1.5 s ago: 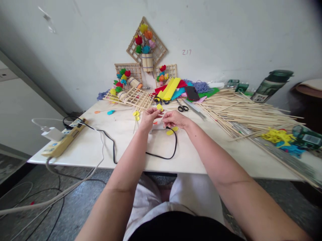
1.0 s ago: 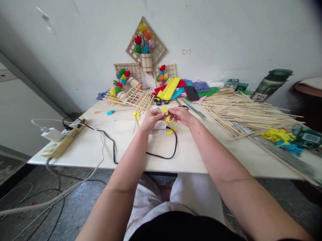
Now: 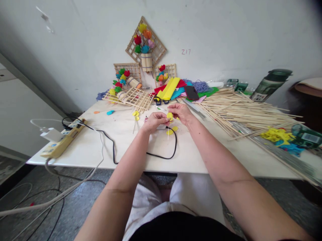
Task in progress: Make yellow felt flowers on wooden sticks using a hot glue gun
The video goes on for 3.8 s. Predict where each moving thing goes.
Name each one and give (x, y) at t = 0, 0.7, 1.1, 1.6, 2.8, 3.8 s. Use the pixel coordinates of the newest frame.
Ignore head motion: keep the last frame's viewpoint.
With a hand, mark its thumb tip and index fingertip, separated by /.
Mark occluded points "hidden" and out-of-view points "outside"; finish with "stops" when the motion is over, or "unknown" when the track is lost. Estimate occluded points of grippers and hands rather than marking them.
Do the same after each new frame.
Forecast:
yellow felt flower on a stick: (170, 116) (167, 113) (160, 108) (158, 106) (154, 106) (154, 106)
left hand: (170, 119)/(169, 120) (168, 116)/(166, 117) (163, 110)/(161, 113) (162, 108)/(160, 111) (155, 108)/(153, 109) (156, 107)/(154, 110)
right hand: (166, 110)/(169, 108) (167, 106)/(169, 106) (163, 115)/(163, 117) (160, 120)/(161, 120) (162, 124)/(164, 125) (160, 119)/(165, 123)

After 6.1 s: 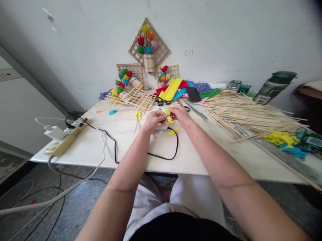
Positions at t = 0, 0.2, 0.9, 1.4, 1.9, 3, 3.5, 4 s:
yellow felt flower on a stick: (168, 112) (165, 110) (166, 109) (167, 108) (166, 108) (155, 102) (150, 101) (153, 103)
white hot glue gun: (162, 127) (162, 127) (162, 127) (162, 127) (162, 127) (158, 127) (157, 125) (180, 96)
left hand: (169, 116)/(166, 117) (167, 114)/(164, 116) (168, 114)/(165, 116) (168, 114)/(166, 115) (168, 114)/(166, 113) (157, 106)/(155, 108) (153, 105)/(151, 106) (156, 107)/(154, 108)
right hand: (168, 108)/(169, 112) (168, 108)/(169, 111) (166, 109)/(169, 112) (167, 107)/(169, 110) (167, 108)/(169, 110) (162, 126)/(156, 122) (162, 128)/(159, 123) (176, 109)/(175, 104)

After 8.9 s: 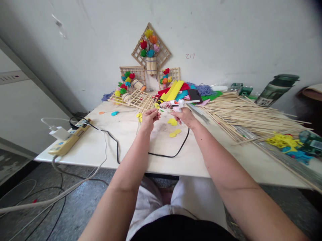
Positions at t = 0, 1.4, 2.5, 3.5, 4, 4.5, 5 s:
yellow felt flower on a stick: (157, 106) (157, 108) (161, 109) (152, 103) (155, 104) (161, 107) (163, 108)
white hot glue gun: (175, 104) (173, 105) (174, 105) (157, 128) (162, 131) stops
left hand: (159, 110)/(157, 111) (160, 110)/(158, 111) (164, 112)/(161, 113) (153, 108)/(151, 108) (156, 109)/(154, 110) (163, 111)/(161, 113) (164, 113)/(162, 114)
right hand: (169, 113)/(175, 117) (169, 114)/(173, 116) (170, 113)/(172, 113) (156, 131)/(159, 128) (173, 116)/(171, 118) (176, 123)/(176, 121) (176, 124)/(175, 124)

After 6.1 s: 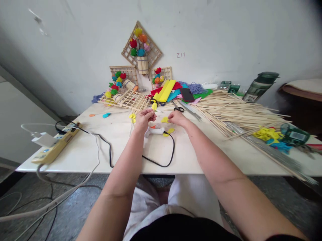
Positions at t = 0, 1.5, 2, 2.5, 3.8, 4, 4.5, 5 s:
yellow felt flower on a stick: (154, 106) (158, 107) (157, 106) (157, 106) (166, 112) (165, 112) (162, 109) (156, 106)
left hand: (156, 111)/(154, 112) (160, 112)/(158, 113) (158, 111)/(157, 112) (158, 112)/(156, 111) (165, 118)/(163, 119) (165, 118)/(163, 118) (162, 114)/(160, 115) (158, 111)/(156, 112)
right hand: (169, 121)/(167, 120) (192, 114)/(193, 112) (180, 107)/(179, 105) (158, 116)/(160, 115) (165, 107)/(169, 106) (164, 106)/(169, 106) (164, 104)/(167, 106) (157, 117)/(158, 117)

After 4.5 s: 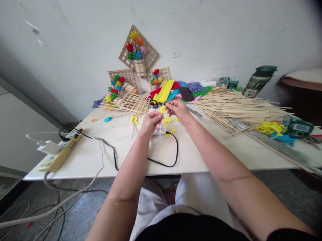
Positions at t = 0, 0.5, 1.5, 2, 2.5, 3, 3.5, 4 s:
yellow felt flower on a stick: (163, 110) (156, 107) (156, 107) (152, 106) (148, 106) stops
left hand: (163, 115)/(161, 116) (159, 112)/(157, 113) (158, 112)/(157, 113) (154, 110)/(153, 110) (151, 110)/(150, 110) stops
right hand: (165, 104)/(167, 106) (158, 118)/(159, 118) (157, 118)/(159, 119) (159, 111)/(161, 112) (157, 119)/(159, 120) (157, 121)/(158, 122) (160, 113)/(161, 115) (151, 121)/(154, 124)

